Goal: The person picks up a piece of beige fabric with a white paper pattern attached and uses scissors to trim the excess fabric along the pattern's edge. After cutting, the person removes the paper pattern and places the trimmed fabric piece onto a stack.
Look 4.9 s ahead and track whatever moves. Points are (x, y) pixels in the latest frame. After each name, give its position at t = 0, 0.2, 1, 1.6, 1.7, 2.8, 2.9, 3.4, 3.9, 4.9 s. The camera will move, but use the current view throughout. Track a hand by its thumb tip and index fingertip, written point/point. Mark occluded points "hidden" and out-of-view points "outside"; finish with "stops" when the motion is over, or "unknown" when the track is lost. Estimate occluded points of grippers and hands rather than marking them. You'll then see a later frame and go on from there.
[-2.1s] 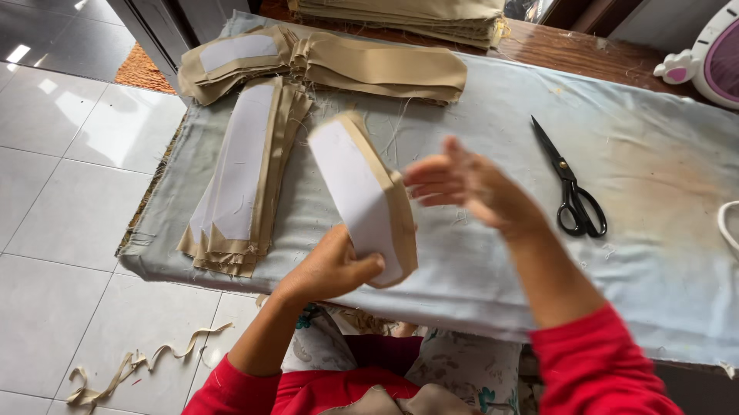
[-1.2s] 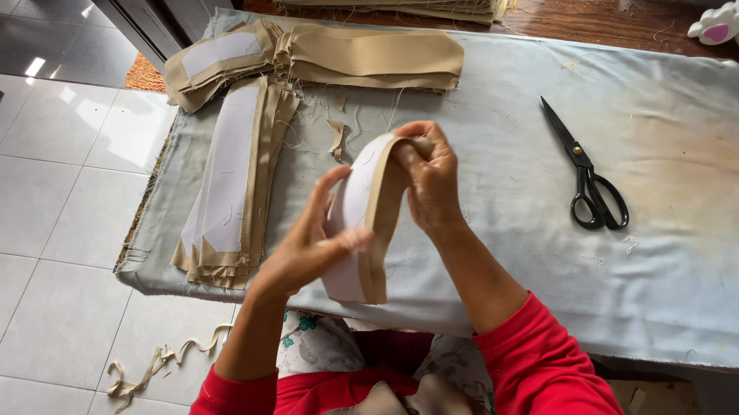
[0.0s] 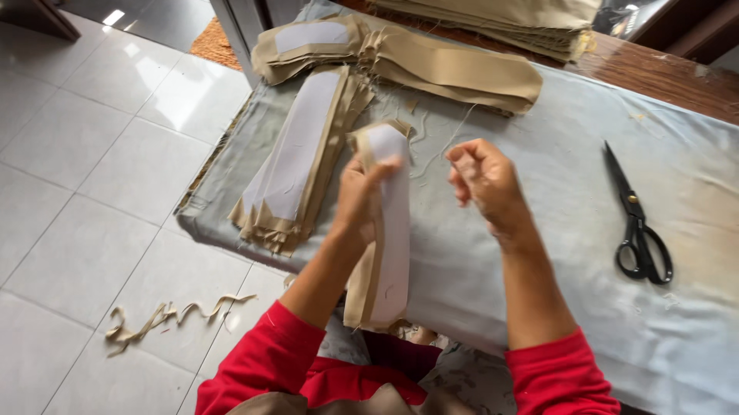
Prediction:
beige fabric piece with white pattern: (383, 225) (401, 235) (404, 223) (416, 218) (416, 218) (420, 220) (417, 219) (412, 224) (430, 238) (442, 190)
left hand: (401, 163)/(388, 157) (430, 175)/(420, 170) (428, 140)/(424, 145) (440, 159)/(435, 159) (431, 162)/(426, 152) (420, 152)/(420, 137) (417, 145)/(421, 131) (430, 152)/(433, 134) (444, 154)/(442, 144) (425, 136)/(422, 128)
right hand: (455, 152)/(451, 157) (441, 150)/(440, 145) (440, 138)/(431, 138) (457, 148)/(454, 151) (448, 152)/(445, 156) (424, 171)/(421, 170) (463, 142)/(458, 145) (433, 156)/(435, 171) (443, 166)/(453, 165) (443, 165)/(441, 159)

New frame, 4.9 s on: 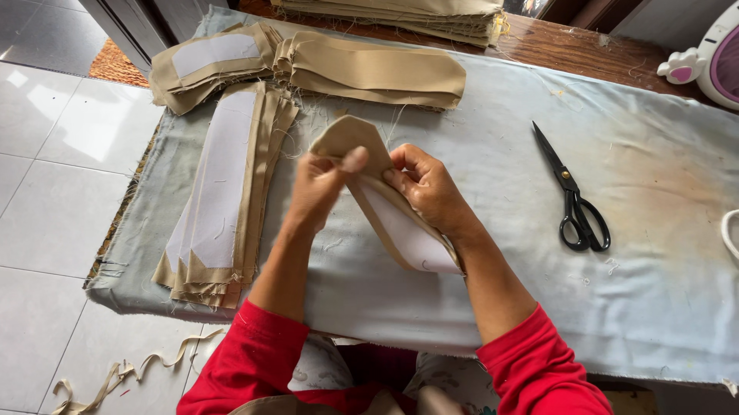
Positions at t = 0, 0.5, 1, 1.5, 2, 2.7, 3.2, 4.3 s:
beige fabric piece with white pattern: (387, 202) (336, 133) (344, 229) (335, 212) (389, 197) (385, 207) (406, 215) (390, 137)
left hand: (359, 148)/(355, 139) (359, 170)/(357, 153) (372, 206)/(372, 163) (370, 207)/(383, 193) (336, 150)/(318, 133) (335, 145)/(333, 126) (359, 151)/(358, 142) (300, 127)/(304, 124)
right hand: (383, 175)/(380, 170) (397, 183)/(404, 182) (414, 167)/(420, 159) (410, 160)/(403, 159) (408, 160)/(382, 161) (386, 180)/(395, 191) (405, 184)/(411, 193) (473, 143)/(482, 142)

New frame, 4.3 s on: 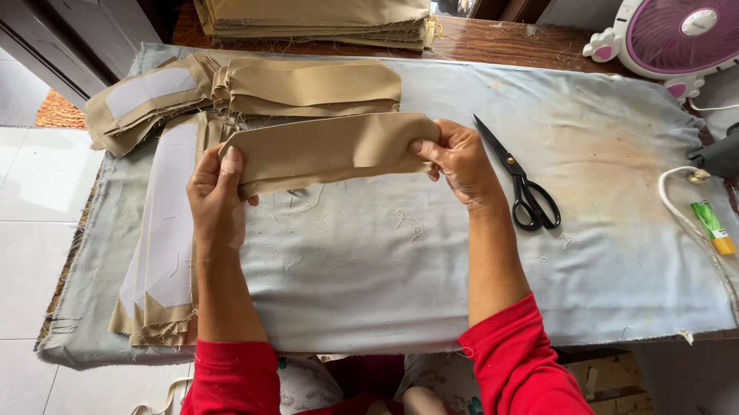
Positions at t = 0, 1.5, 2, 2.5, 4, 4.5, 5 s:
beige fabric piece with white pattern: (329, 150) (309, 171) (311, 169) (257, 138) (293, 123) (318, 65) (310, 71)
left hand: (236, 153)/(242, 149) (214, 167)/(210, 163) (208, 173)/(203, 170) (296, 169)/(283, 135) (202, 154)/(174, 134) (302, 177)/(302, 161) (314, 199)/(323, 198)
right hand: (410, 144)/(419, 142) (393, 170)/(388, 176) (398, 154)/(389, 147) (367, 158)/(360, 159) (394, 112)/(392, 82) (391, 55)/(395, 28) (202, 195)/(207, 196)

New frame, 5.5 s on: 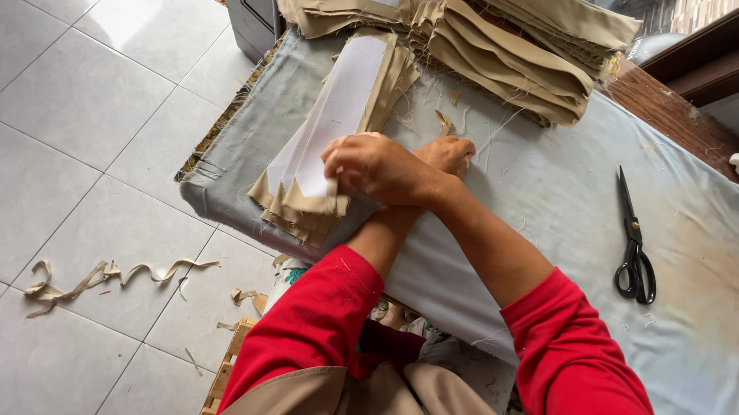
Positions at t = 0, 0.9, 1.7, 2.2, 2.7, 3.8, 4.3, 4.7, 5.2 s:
beige fabric piece with white pattern: (337, 118) (408, 97) (444, 125) (293, 16) (393, 102) (411, 67) (409, 75) (408, 76) (410, 83)
black scissors: (634, 232) (634, 232) (634, 232) (630, 234) (622, 263) (486, 171) (483, 170) (481, 173) (487, 171)
left hand: (467, 160)/(468, 156) (421, 95)/(425, 97) (519, 163)/(501, 137) (353, 34)/(312, 39) (478, 100)/(468, 91) (479, 64)/(465, 48) (482, 71)/(466, 55) (481, 69)/(464, 53) (486, 81)/(472, 66)
right hand: (340, 176)/(330, 171) (501, 153)/(516, 127) (520, 162)/(521, 155) (632, 295)/(641, 279) (639, 308)/(615, 294) (495, 221)/(475, 216) (489, 215)/(475, 217) (480, 214)/(476, 224) (491, 213)/(477, 220)

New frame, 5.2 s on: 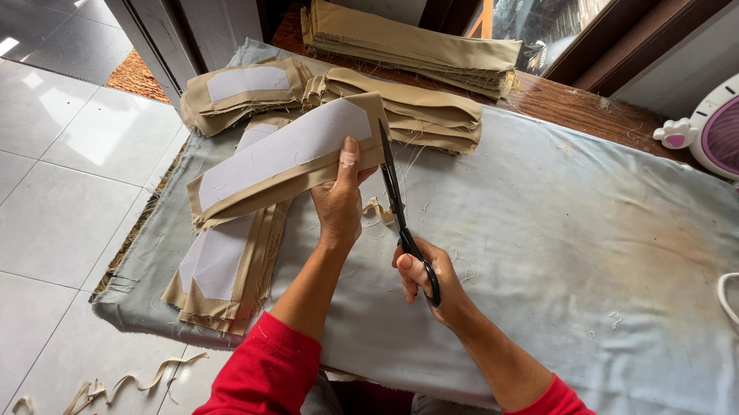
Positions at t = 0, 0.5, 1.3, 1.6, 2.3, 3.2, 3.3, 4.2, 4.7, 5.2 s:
left hand: (353, 142)/(342, 130) (356, 144)/(345, 131) (361, 151)/(348, 136) (361, 150)/(347, 135) (359, 149)/(349, 137) (341, 143)/(326, 126) (337, 146)/(321, 128) (354, 155)/(332, 135) (354, 155)/(332, 135) (359, 159)/(340, 140)
right hand: (399, 257)/(395, 264) (397, 253)/(396, 265) (398, 247)/(396, 262) (395, 251)/(398, 267) (393, 252)/(400, 269) (389, 264)/(397, 280) (391, 265)/(397, 279) (399, 262)/(403, 276) (399, 265)/(407, 278) (401, 262)/(410, 276)

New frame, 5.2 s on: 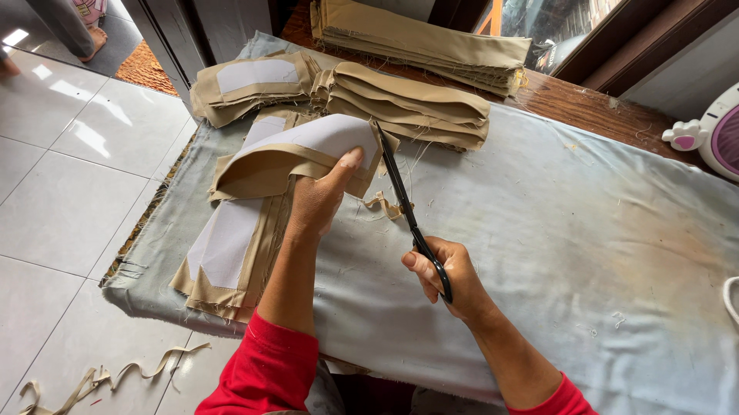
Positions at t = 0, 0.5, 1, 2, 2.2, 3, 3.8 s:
beige fabric piece with white pattern: (300, 149) (302, 148) (301, 148) (292, 147) (293, 148) (292, 151) (329, 186)
black scissors: (406, 207) (408, 208) (406, 208) (428, 229) (427, 229) (426, 229) (444, 167)
left hand: (366, 151)/(347, 132) (370, 155)/(355, 137) (370, 156)/(353, 135) (347, 160)/(341, 145) (350, 164)/(343, 148) (356, 164)/(349, 152) (394, 204)/(390, 187)
right hand: (406, 255)/(414, 269) (405, 255)/(414, 269) (403, 256)/(411, 271) (443, 275)/(449, 282) (441, 275)/(450, 282) (439, 275)/(452, 283) (432, 215)/(428, 218)

